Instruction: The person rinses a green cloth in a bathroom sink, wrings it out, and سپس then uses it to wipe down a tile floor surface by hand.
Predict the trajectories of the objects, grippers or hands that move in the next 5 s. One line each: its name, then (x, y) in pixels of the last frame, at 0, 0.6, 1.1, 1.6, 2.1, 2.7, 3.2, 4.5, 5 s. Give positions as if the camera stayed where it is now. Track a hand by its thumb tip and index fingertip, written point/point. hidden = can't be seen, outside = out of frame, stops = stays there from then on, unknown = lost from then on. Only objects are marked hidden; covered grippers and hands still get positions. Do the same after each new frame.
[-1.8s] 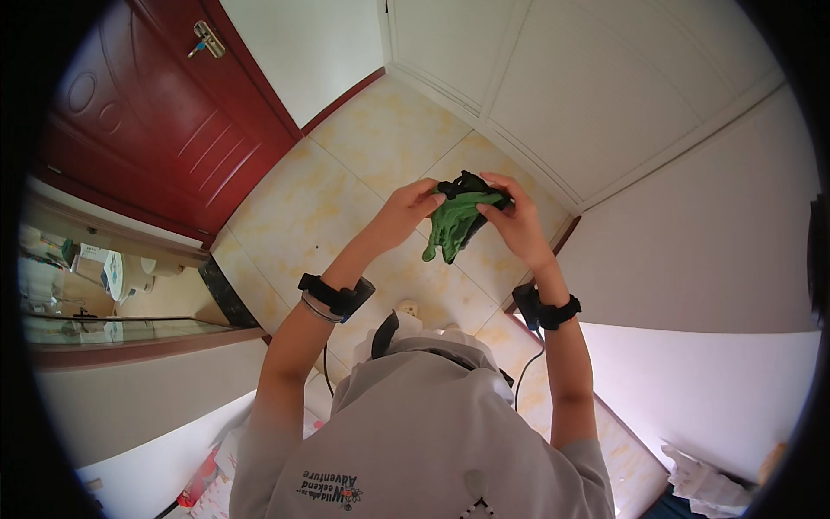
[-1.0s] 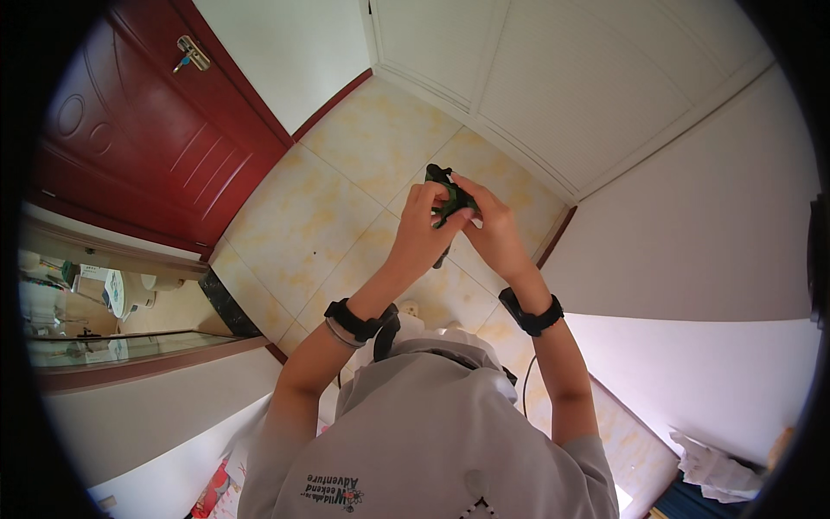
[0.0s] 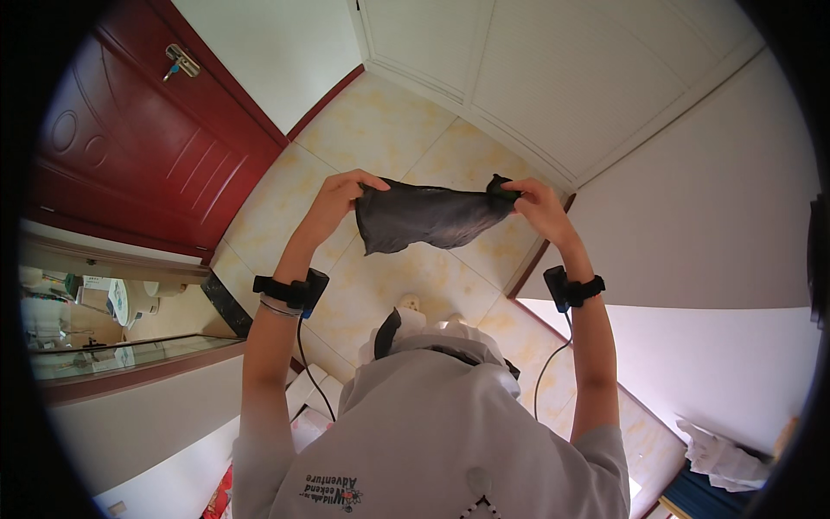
green cloth with black trim: (434, 214) (441, 211) (448, 233) (431, 224) (436, 209) (431, 248) (447, 231) (465, 214) (467, 230)
left hand: (360, 193)/(382, 188) (406, 209)/(411, 196) (439, 225)/(441, 199) (404, 219)/(412, 209) (389, 204)/(391, 191) (450, 222)/(442, 222) (380, 168)/(383, 174) (418, 208)/(428, 204) (419, 217)/(440, 206)
right hand: (516, 205)/(504, 190) (476, 216)/(480, 218) (445, 211)/(446, 215) (452, 221)/(453, 205) (467, 197)/(473, 181) (463, 255)/(454, 206) (450, 248)/(439, 225) (516, 212)/(501, 199) (525, 220)/(520, 205)

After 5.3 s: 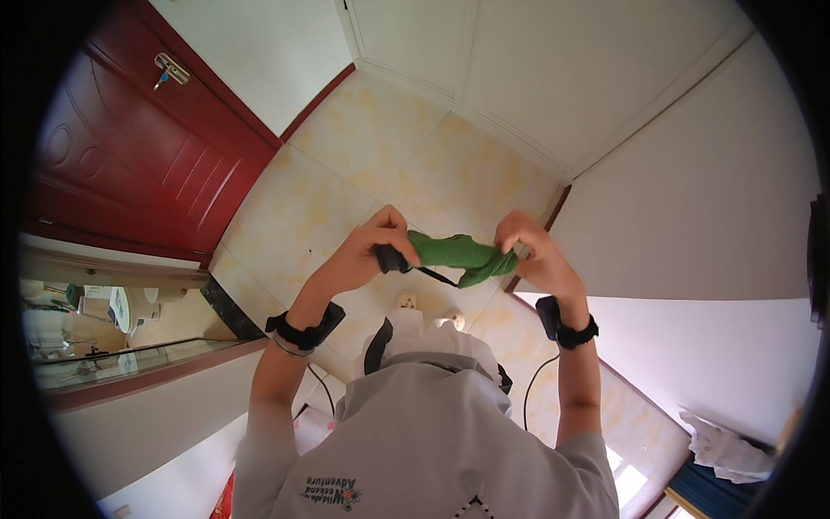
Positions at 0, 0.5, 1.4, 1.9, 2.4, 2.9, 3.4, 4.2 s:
green cloth with black trim: (454, 254) (453, 258) (455, 266) (457, 215) (432, 139) (424, 169) (412, 152) (405, 143)
left hand: (395, 263)/(407, 267) (424, 272)/(438, 267) (424, 276)/(428, 266) (425, 194)/(438, 204) (423, 138)/(420, 140) (418, 170)/(417, 168) (406, 154)/(404, 149) (404, 141)/(404, 135)
right hand: (501, 271)/(495, 267) (485, 276)/(484, 266) (494, 254)/(468, 260) (477, 209)/(474, 208) (438, 140)/(440, 141) (428, 169)/(428, 168) (418, 152)/(419, 149) (406, 141)/(407, 135)

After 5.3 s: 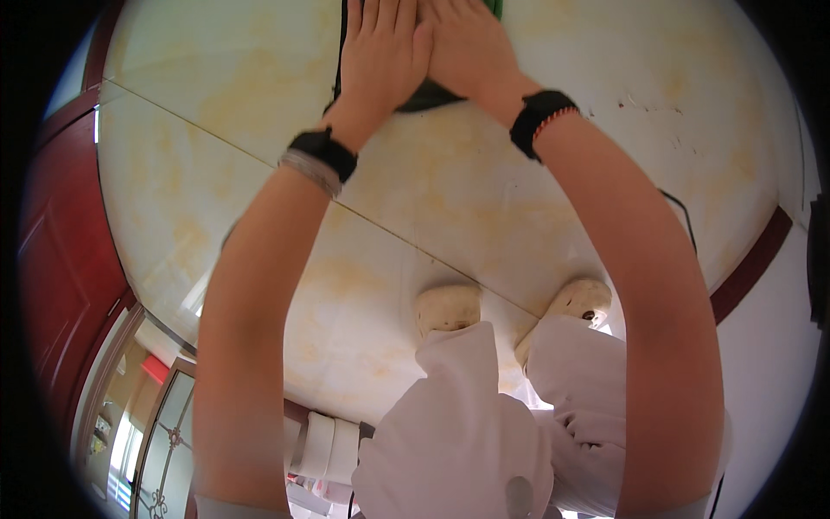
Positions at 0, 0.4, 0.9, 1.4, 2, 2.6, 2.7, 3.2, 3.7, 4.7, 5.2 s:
green cloth with black trim: (423, 45) (422, 73) (436, 104) outside (423, 64) (428, 92) (440, 106) (424, 112) (460, 152) (520, 229) (413, 117)
left hand: (431, 17)/outside (434, 66)/(420, 16) (451, 115)/(431, 59) outside (433, 60)/(417, 9) (432, 79)/(417, 36) (440, 98)/(425, 54) (431, 99)/(415, 55) unknown
right hand: (424, 26)/outside (428, 68)/(422, 21) (439, 108)/(436, 57) outside (425, 66)/(421, 16) (435, 91)/(429, 44) (441, 106)/(439, 59) (426, 103)/(424, 56) unknown

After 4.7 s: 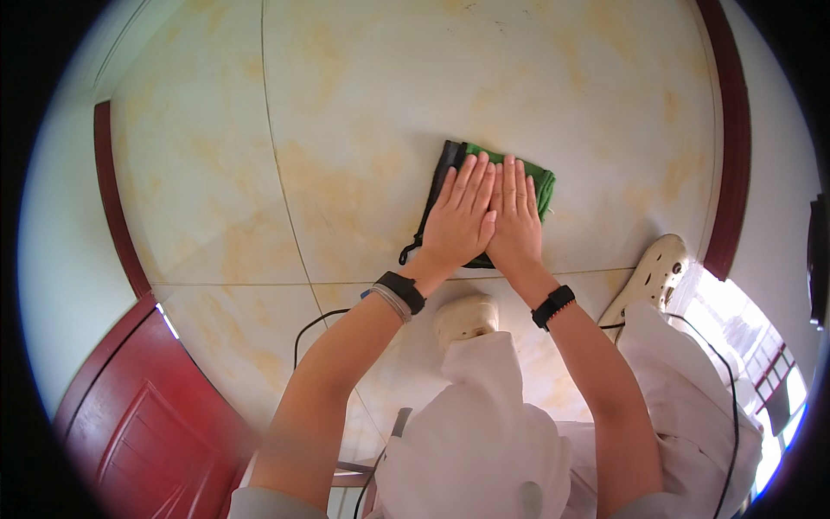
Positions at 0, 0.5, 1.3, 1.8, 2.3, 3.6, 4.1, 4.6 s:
green cloth with black trim: (485, 208) (381, 109) (455, 136) (476, 229) (414, 51) (419, 115) (404, 139) (400, 29)
left hand: (493, 210)/(486, 167) (376, 96)/(367, 53) (464, 132)/(473, 90) (484, 232)/(485, 192) (424, 31)/outside (425, 103)/(412, 67) (405, 150)/(405, 111) (410, 31)/outside
right hand: (486, 206)/(495, 165) (376, 99)/(377, 52) (455, 132)/(479, 92) (477, 228)/(494, 190) (415, 41)/outside (421, 108)/(419, 67) (417, 153)/(419, 117) (418, 33)/(412, 0)

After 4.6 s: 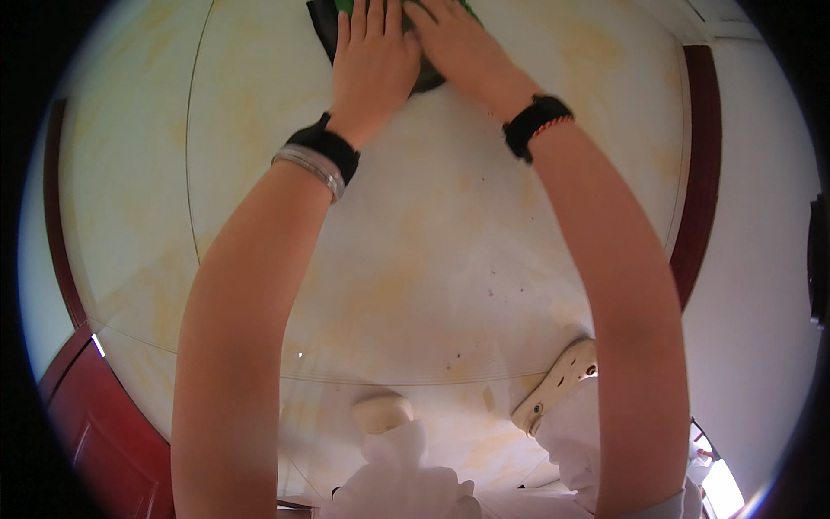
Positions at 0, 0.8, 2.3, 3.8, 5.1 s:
green cloth with black trim: (399, 31) (445, 59) (415, 117) (435, 79) (452, 120)
left hand: (410, 33)/outside (457, 69)/(448, 24) (419, 126)/(411, 83) (442, 87)/(432, 45) unknown
right hand: (418, 35)/(411, 3) (468, 58)/(474, 21) (420, 105)/(424, 63) (444, 69)/(453, 32) (485, 61)/(494, 63)

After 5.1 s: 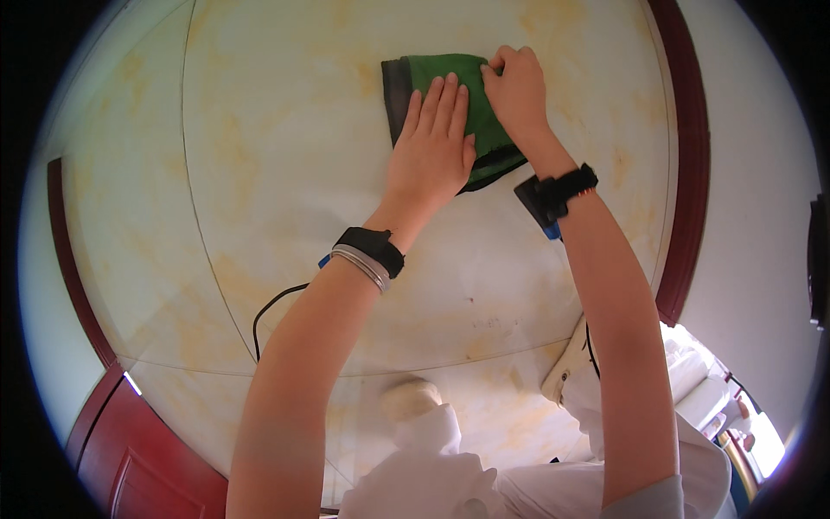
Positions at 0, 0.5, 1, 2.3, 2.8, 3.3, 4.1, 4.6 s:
green cloth with black trim: (454, 119) (451, 127) (449, 90) (374, 62) (440, 29) (438, 97) (403, 148) (379, 88)
right hand: (488, 61)/(497, 63) (484, 81)/(490, 82) (484, 23)/(491, 15) (500, 119)/(491, 103) outside (441, 114)/(448, 67) (402, 141)/(412, 98) (385, 88)/(404, 43)

